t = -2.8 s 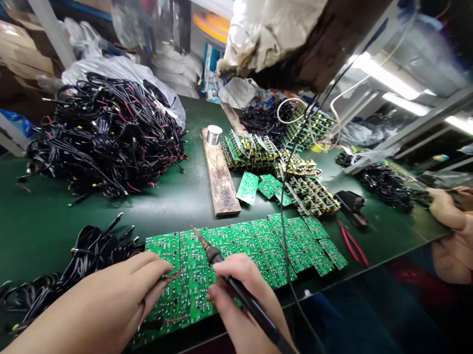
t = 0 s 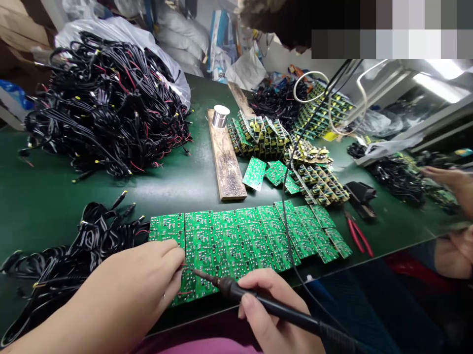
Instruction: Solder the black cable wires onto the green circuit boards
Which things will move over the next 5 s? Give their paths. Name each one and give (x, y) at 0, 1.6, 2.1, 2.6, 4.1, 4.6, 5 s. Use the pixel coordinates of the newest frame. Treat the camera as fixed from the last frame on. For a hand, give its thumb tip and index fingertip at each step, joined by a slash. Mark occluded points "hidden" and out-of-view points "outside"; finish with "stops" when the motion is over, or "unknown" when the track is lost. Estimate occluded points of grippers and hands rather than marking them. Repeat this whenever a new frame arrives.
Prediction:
black soldering iron: (270, 306) hidden hidden (272, 300) (256, 309) (243, 283) (234, 265)
black cable with red lead: (177, 273) (179, 270) (178, 269) (181, 267) (181, 269) (182, 267) (183, 264)

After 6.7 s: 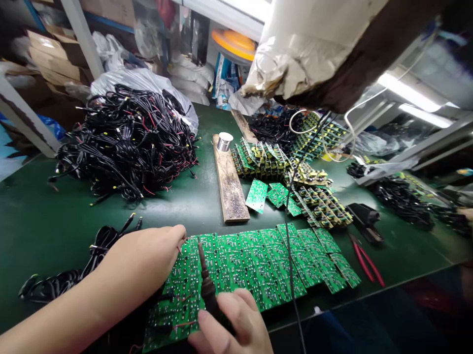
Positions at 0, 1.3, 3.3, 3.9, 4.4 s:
black soldering iron: (215, 313) (264, 303) (219, 309) (215, 272) (214, 269)
black cable with red lead: (180, 243) (176, 276) (168, 274) (171, 269) (169, 268)
left hand: (176, 239)/(172, 253) (182, 268)/(174, 282) (181, 258)/(180, 271) (177, 261)/(187, 265) (178, 260)/(183, 270)
right hand: (206, 322)/(199, 316) (243, 286)/(235, 290) (210, 317)/(202, 311) (202, 264)/(192, 245) (201, 266)/(194, 240)

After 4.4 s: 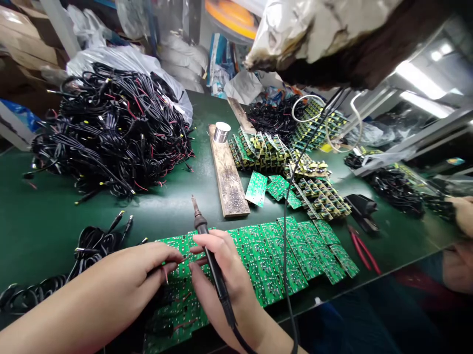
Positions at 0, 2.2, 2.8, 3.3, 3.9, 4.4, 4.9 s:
black soldering iron: (215, 269) (267, 302) (248, 318) (259, 308) (270, 298) (267, 292) (249, 314)
black cable with red lead: (167, 269) (174, 274) (176, 274) stops
left hand: (176, 261)/(182, 270) (182, 265)/(178, 277) (181, 268)/(177, 279) (181, 268)/(176, 280) (185, 262)/(178, 276) stops
right hand: (202, 266)/(193, 240) (249, 286)/(242, 289) (237, 311)/(229, 300) unknown

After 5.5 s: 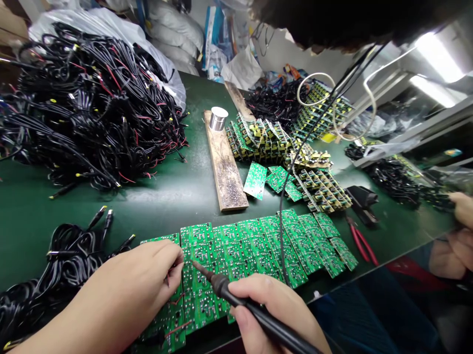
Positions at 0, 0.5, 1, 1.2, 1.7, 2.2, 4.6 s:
black soldering iron: (256, 313) (239, 298) (207, 284) (203, 280) (203, 285) (218, 274) (267, 281)
black cable with red lead: hidden hidden (166, 261) (167, 261) (167, 260) (162, 239) hidden
left hand: (175, 261)/(168, 276) (171, 262)/(170, 264) (173, 257)/(168, 272) (170, 256)/(171, 270) (168, 260)/(166, 277) (172, 236)/(169, 245) unknown
right hand: (246, 305)/(236, 295) (210, 289)/(209, 272) (193, 267)/(173, 249) (192, 264)/(173, 250) (194, 264)/(176, 248) (201, 261)/(191, 240) (244, 276)/(239, 265)

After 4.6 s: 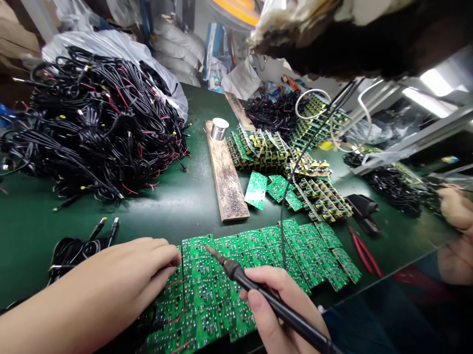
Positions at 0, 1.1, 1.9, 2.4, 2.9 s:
black soldering iron: (270, 300) (258, 284) (245, 303) (256, 301) (253, 330)
right hand: (247, 293)/(242, 282) (236, 272)/(227, 275) (232, 293)/(224, 283) (243, 293)/(238, 280) (252, 338)/(239, 330)

